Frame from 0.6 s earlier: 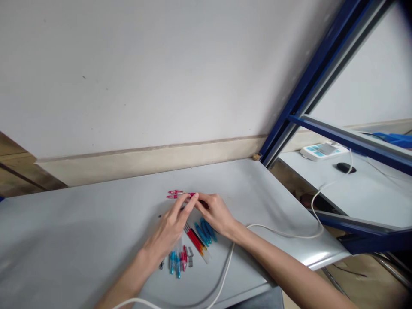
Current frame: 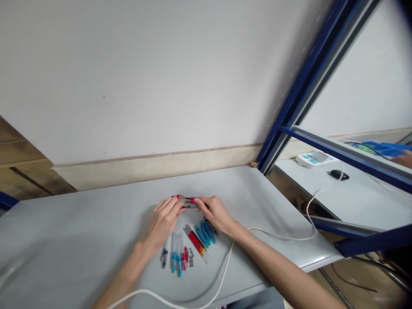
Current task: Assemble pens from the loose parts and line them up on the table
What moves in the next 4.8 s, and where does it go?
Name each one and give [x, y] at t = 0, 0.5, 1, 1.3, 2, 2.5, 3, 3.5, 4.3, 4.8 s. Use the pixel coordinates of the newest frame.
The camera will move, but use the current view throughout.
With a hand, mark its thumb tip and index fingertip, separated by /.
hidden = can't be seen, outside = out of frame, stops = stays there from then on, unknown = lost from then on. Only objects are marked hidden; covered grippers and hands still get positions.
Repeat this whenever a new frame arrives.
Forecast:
clear pen with black ends: [186, 206] [185, 204] [184, 200] [186, 203] [186, 197] [186, 200] [185, 199] [186, 199] [186, 206] [184, 207]
dark gray pen grip: [196, 206] [199, 203] [199, 198] [201, 201] [203, 197] [203, 197] [197, 201] [202, 198] [203, 205] [200, 206]
left hand: [182, 208]/[185, 207] [181, 206]/[182, 206] [183, 206]/[186, 205] [182, 208]/[185, 204] [176, 202]/[179, 201] [182, 206]/[183, 206] [180, 208]/[183, 207] [180, 204]/[183, 206] [179, 207]/[179, 207] [178, 208]/[178, 208]
right hand: [195, 200]/[196, 212] [195, 199]/[195, 202] [195, 198]/[197, 203] [196, 197]/[204, 210] [199, 194]/[204, 206] [198, 197]/[201, 202] [198, 202]/[203, 213] [200, 199]/[201, 204] [197, 209]/[201, 209] [198, 208]/[198, 209]

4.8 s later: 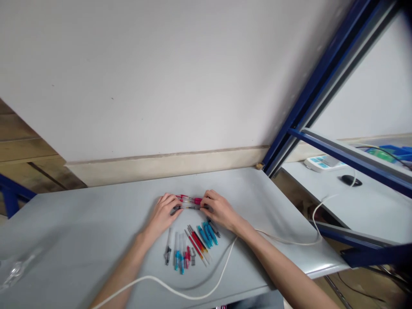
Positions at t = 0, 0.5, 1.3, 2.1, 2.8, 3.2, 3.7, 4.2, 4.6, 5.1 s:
clear pen with black ends: [169, 247] [169, 247] [169, 212] [185, 217] [184, 215] [187, 216] [184, 214] [181, 215] stops
dark gray pen grip: [214, 228] [214, 228] [214, 228] [214, 228] [214, 228] [214, 228] [248, 212] [221, 228] [212, 230] [212, 230]
pen ink refill: [196, 247] [196, 247] hidden [208, 206] [198, 202] [193, 211] hidden hidden hidden hidden
left hand: [182, 208]/[182, 207] [170, 225]/[171, 223] [174, 208]/[176, 198] [191, 213]/[193, 212] [190, 213]/[191, 211] [189, 215]/[194, 218] [188, 211]/[190, 213] [185, 210]/[187, 212] [185, 210]/[188, 213] [182, 208]/[185, 210]
right hand: [202, 209]/[202, 210] [197, 233]/[198, 231] [198, 222]/[198, 224] [203, 193]/[205, 199] [202, 197]/[203, 197] [192, 210]/[195, 218] [245, 210]/[240, 201] [219, 215]/[214, 213] [218, 213]/[211, 214] [198, 227]/[197, 228]

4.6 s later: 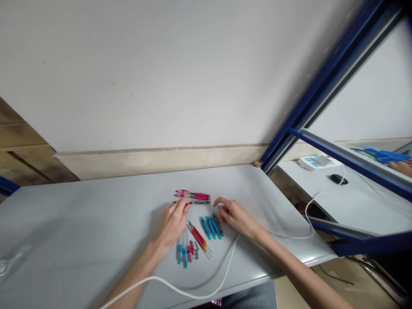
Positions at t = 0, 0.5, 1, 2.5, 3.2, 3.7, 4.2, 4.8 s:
small gray pen part: [196, 246] [196, 246] [196, 246] [194, 195] [195, 200] [195, 202] hidden hidden
left hand: [188, 205]/[190, 207] [185, 203]/[187, 205] [186, 203]/[188, 206] [186, 203]/[189, 205] [188, 205]/[191, 206] [189, 206]/[193, 206] [194, 210]/[192, 218] [185, 204]/[188, 206]
right hand: [220, 208]/[213, 209] [201, 222]/[200, 222] [200, 247]/[199, 244] [198, 194]/[195, 196] [199, 198]/[196, 201] [199, 201]/[196, 204] [196, 206]/[205, 220] [197, 212]/[194, 212]

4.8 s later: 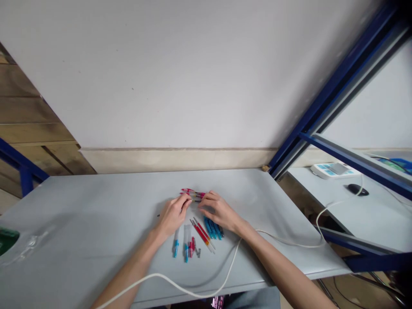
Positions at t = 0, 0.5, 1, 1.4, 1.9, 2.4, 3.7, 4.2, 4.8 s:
right hand: [201, 210]/[198, 210] [205, 203]/[201, 203] [208, 200]/[206, 199] [209, 199]/[206, 199] [208, 201]/[208, 201] [208, 201]/[207, 200] [197, 218]/[197, 218] [195, 230]/[195, 225] [196, 263]/[202, 250]

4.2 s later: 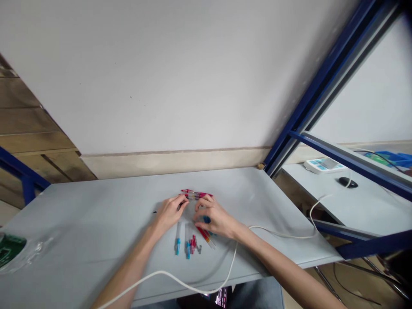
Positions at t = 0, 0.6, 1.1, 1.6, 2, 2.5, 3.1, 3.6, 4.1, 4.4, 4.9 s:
clear pen with black ends: [180, 206] [183, 207] [183, 206] [186, 206] [182, 205] [182, 204] [186, 207] [187, 208] [185, 205] [189, 205] [197, 208]
dark gray pen grip: [218, 222] [218, 222] [218, 222] [218, 222] [218, 222] [218, 222] [218, 215] [209, 199] [206, 195] [203, 199] [206, 209]
small gray pen part: [200, 248] [200, 252] [200, 195] [197, 196] [197, 222] hidden hidden hidden hidden hidden hidden
left hand: [187, 202]/[189, 204] [189, 204]/[191, 206] [190, 203]/[191, 206] [193, 204]/[196, 204] [189, 201]/[192, 203] [189, 201]/[191, 203] [192, 204]/[194, 205] [194, 204]/[196, 205] [191, 203]/[195, 202] [193, 204]/[195, 203] [197, 212]/[205, 193]
right hand: [195, 228]/[195, 223] [197, 259]/[202, 247] [199, 198]/[199, 194] [199, 196]/[201, 195] [195, 222]/[197, 223] [202, 220]/[200, 219] [223, 226]/[214, 207] [207, 190]/[205, 200] [205, 194]/[204, 195] [203, 196]/[202, 200] [201, 207]/[194, 208]

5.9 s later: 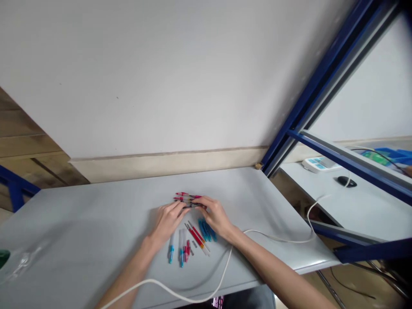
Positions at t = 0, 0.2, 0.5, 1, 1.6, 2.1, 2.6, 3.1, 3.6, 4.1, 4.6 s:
clear barrel with blue end: [171, 248] [171, 248] [171, 248] [171, 248] [171, 248] [171, 248] [171, 248] [171, 247] [171, 237] [176, 218] [177, 215]
red ink refill: [194, 238] [194, 238] [194, 238] [194, 238] [194, 238] [194, 238] [194, 238] [194, 238] [194, 238] [193, 237] [202, 225]
left hand: [188, 208]/[187, 208] [187, 207]/[188, 208] [188, 209]/[188, 207] [189, 210]/[189, 206] [190, 209]/[190, 205] [186, 206]/[186, 205] [182, 205]/[182, 207] [176, 231]/[166, 234] [178, 220]/[171, 228] [180, 214]/[179, 217] [182, 210]/[186, 208]
right hand: [197, 206]/[191, 204] [196, 205]/[195, 209] [197, 205]/[195, 206] [196, 206]/[196, 211] [199, 201]/[200, 209] [196, 205]/[200, 210] [200, 206]/[201, 205] [194, 225]/[196, 225] [192, 226]/[195, 226] [189, 222]/[192, 223] [195, 208]/[198, 215]

